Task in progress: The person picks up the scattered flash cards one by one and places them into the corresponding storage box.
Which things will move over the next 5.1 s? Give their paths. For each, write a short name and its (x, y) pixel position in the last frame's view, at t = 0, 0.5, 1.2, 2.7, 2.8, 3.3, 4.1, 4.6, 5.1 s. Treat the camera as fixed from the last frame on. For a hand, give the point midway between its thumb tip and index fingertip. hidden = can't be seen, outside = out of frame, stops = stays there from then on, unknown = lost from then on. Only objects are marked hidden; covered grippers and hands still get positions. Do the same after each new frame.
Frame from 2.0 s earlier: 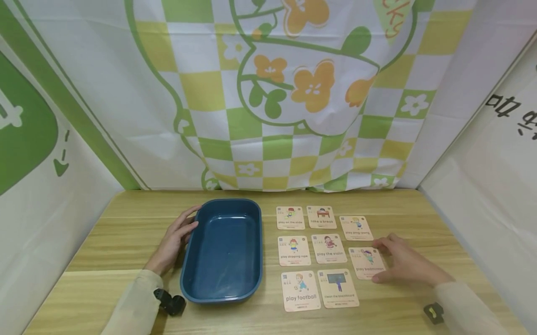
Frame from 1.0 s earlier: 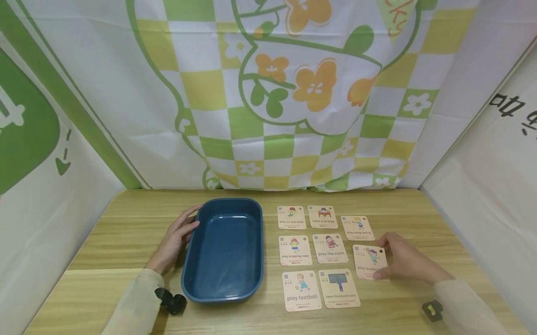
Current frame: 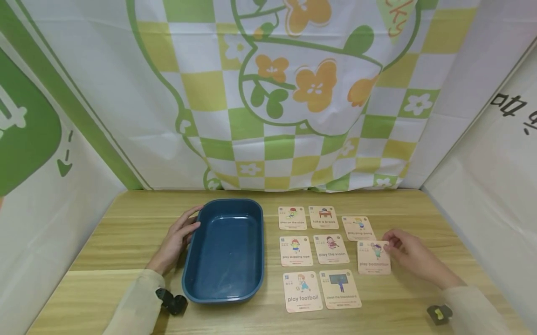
play badminton flash card: (373, 257) (372, 257) (357, 235) (291, 223) (286, 222) (264, 223) (242, 235) (243, 243) (241, 247)
right hand: (373, 243) (375, 245) (363, 227) (298, 214) (294, 213) (272, 212) (249, 223) (248, 232) (246, 237)

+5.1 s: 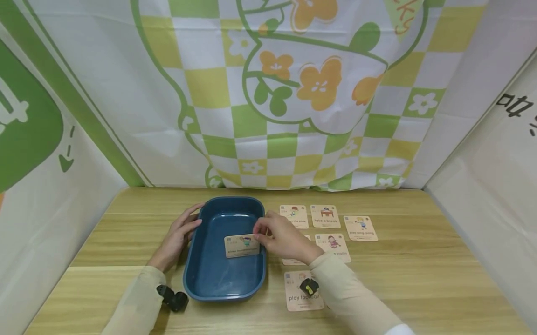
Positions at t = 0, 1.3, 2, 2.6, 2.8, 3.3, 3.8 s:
right hand: (247, 235) (259, 233) (282, 236) (304, 244) (310, 246) (322, 255) (329, 266)

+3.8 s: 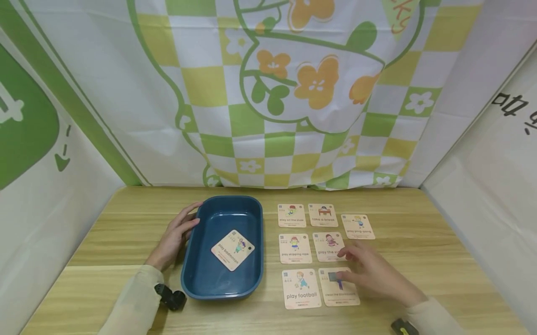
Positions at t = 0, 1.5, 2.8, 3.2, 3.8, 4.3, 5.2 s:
clean the blackboard flash card: (339, 287) (339, 287) (340, 282) (340, 274) (333, 257) (328, 243) (303, 230)
right hand: (327, 264) (338, 285) (340, 271) (338, 264) (333, 251) (328, 240) (303, 228)

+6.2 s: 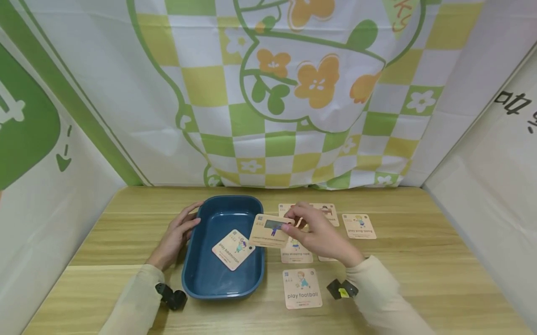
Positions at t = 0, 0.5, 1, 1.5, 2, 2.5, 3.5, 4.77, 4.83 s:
clean the blackboard flash card: (271, 231) (261, 231) (251, 233) (244, 240) (244, 243) (243, 246) (235, 258) stops
right hand: (275, 227) (264, 226) (255, 229) (248, 234) (247, 237) (246, 241) (250, 242) (283, 249) (285, 250)

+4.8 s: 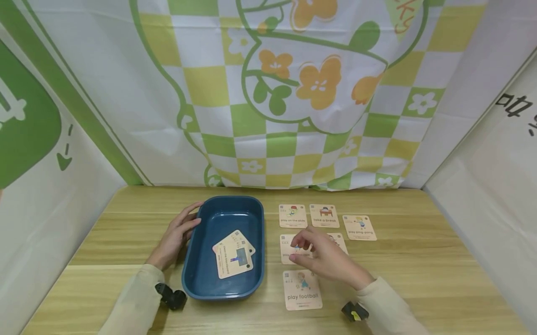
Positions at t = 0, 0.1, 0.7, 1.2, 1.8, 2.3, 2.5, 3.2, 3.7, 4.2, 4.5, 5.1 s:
right hand: (283, 250) (285, 251) (309, 250) (325, 242) (337, 235) (344, 231) (345, 231) (347, 226) (348, 224) (350, 226) (351, 228) (356, 226)

